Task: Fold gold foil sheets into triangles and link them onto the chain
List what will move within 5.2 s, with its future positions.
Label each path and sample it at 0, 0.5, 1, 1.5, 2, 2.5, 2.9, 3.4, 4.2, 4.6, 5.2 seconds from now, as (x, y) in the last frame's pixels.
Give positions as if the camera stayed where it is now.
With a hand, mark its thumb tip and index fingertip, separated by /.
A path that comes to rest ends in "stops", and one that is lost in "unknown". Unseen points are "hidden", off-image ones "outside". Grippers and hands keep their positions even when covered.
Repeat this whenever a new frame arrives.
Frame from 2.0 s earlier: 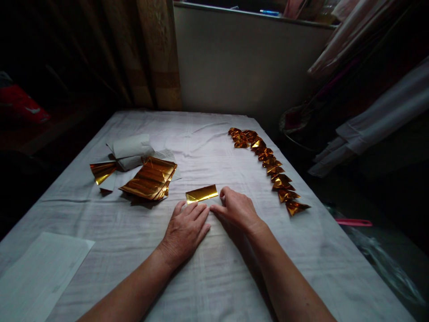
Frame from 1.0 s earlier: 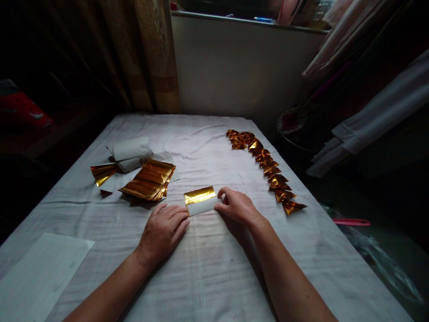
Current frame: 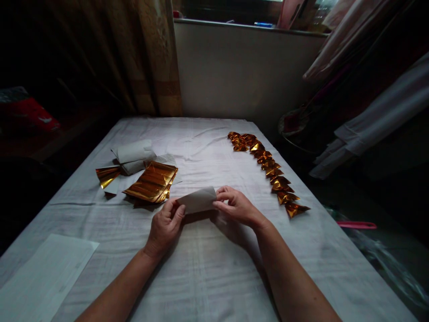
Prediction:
gold foil sheet with white backing: (198, 201) (206, 214) (209, 213) (205, 211) (203, 211) (204, 210) (204, 210) (204, 209) (204, 209) stops
left hand: (183, 207)/(182, 207) (193, 222)/(202, 213) (200, 230)/(203, 215) (195, 223)/(200, 222) (191, 219)/(198, 205) (212, 246)/(215, 221) (212, 248)/(213, 220) (211, 246)/(214, 220) (210, 244)/(213, 219) (193, 244)/(195, 219) (189, 238)/(195, 219)
right hand: (214, 205)/(214, 209) (218, 202)/(221, 211) (227, 225)/(212, 203) (218, 216)/(216, 221) (217, 211)/(221, 218) (217, 211)/(220, 217) (218, 211)/(221, 217) (220, 214)/(221, 214) (210, 236)/(211, 211) (209, 236)/(212, 211) (201, 241)/(204, 215)

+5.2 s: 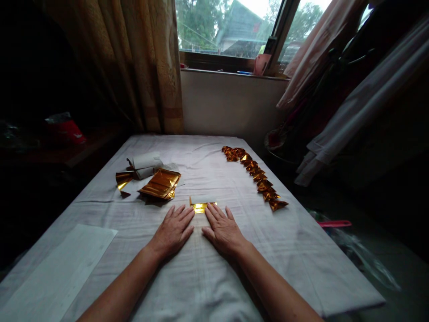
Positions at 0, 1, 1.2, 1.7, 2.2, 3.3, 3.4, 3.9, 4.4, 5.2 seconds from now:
left hand: (192, 227)/(196, 212) (192, 225)/(195, 211) (192, 223)/(196, 213) (195, 213)/(195, 211) (198, 210)/(196, 208) (193, 202)/(192, 204) (193, 202)/(192, 205) (193, 202)/(192, 204) (195, 203)/(192, 204) (202, 208)/(201, 204)
right hand: (202, 228)/(204, 209) (208, 226)/(210, 209) (209, 226)/(209, 209) (209, 212)/(209, 205) (202, 209)/(203, 212) (201, 203)/(203, 206) (199, 204)/(203, 207) (203, 206)/(204, 207) (202, 206)/(204, 207) (219, 207)/(212, 197)

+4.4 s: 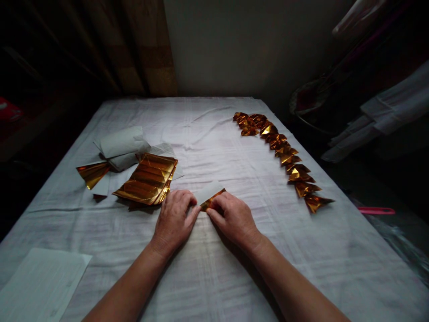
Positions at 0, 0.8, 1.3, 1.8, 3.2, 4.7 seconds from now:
gold foil sheet with white backing: (207, 199) (213, 205) (214, 207) stops
left hand: (198, 207)/(195, 208) (209, 215)/(207, 208) (210, 219)/(216, 213) (216, 215)/(215, 213) (215, 232)/(222, 224) (217, 230)/(223, 222)
right hand: (209, 209)/(212, 212) (233, 209)/(222, 196) (229, 216)/(220, 212) (226, 216)/(221, 204) (225, 210)/(227, 212) (227, 218)/(220, 214)

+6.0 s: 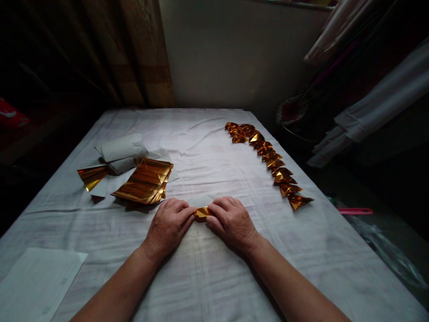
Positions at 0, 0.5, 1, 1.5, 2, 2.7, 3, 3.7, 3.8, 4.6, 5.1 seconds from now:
gold foil sheet with white backing: (202, 212) (203, 209) (202, 205) (202, 205) (202, 205) (203, 204) (205, 204) (201, 205) (202, 206) (203, 204) (207, 211)
left hand: (195, 214)/(196, 212) (195, 213)/(194, 216) (192, 209)/(193, 203) (192, 208)/(192, 200) (193, 208)/(194, 206) (196, 211)/(199, 204) (203, 227)/(206, 206) (195, 215)/(192, 214) (196, 213)/(192, 212) (200, 210)/(199, 203) (202, 212)/(201, 213)
right hand: (206, 217)/(208, 213) (212, 207)/(212, 209) (211, 203)/(215, 207) (214, 202)/(215, 206) (211, 203)/(207, 197) (206, 221)/(207, 197) (204, 222)/(207, 197) (206, 219)/(207, 197) (207, 219)/(207, 197) (210, 218)/(208, 200) (214, 217)/(209, 204)

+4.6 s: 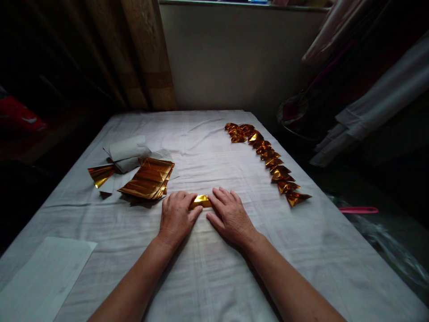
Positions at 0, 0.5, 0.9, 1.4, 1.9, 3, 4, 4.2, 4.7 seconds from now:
gold foil sheet with white backing: (202, 200) (206, 206) (208, 206) (204, 203) (202, 204) stops
left hand: (199, 206)/(198, 199) (200, 207)/(200, 208) (201, 212)/(207, 206) (207, 217)/(213, 210) (194, 214)/(202, 214) (202, 214)/(199, 215) stops
right hand: (209, 213)/(207, 197) (212, 213)/(207, 200) (218, 209)/(207, 198) (212, 210)/(206, 202) (210, 211)/(205, 208) (206, 210)/(205, 208) (206, 205)/(208, 204) (206, 205)/(207, 203) (203, 184)/(199, 183)

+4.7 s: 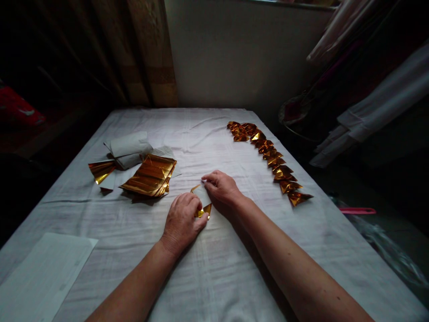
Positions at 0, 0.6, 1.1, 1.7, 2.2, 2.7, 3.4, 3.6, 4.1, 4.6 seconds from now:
gold foil sheet with white backing: (203, 199) (204, 202) (208, 204) (205, 205) (206, 205) (204, 204) (205, 205) (203, 205) (201, 212) (202, 211)
left hand: (205, 212)/(202, 213) (203, 214)/(202, 214) (197, 208)/(204, 201) (196, 206)/(194, 208) (203, 211)/(199, 209) (210, 211)/(199, 204) (208, 213)/(200, 205) (199, 216)/(199, 202) (187, 216)/(188, 217) (193, 224)/(196, 218)
right hand: (206, 183)/(201, 181) (202, 187)/(199, 186) (222, 199)/(215, 198) (218, 209)/(216, 211) (217, 207)/(218, 205) (214, 210)/(215, 206) (214, 209)/(214, 204) (213, 209)/(214, 206) (219, 208)/(216, 211) (214, 219)/(212, 213)

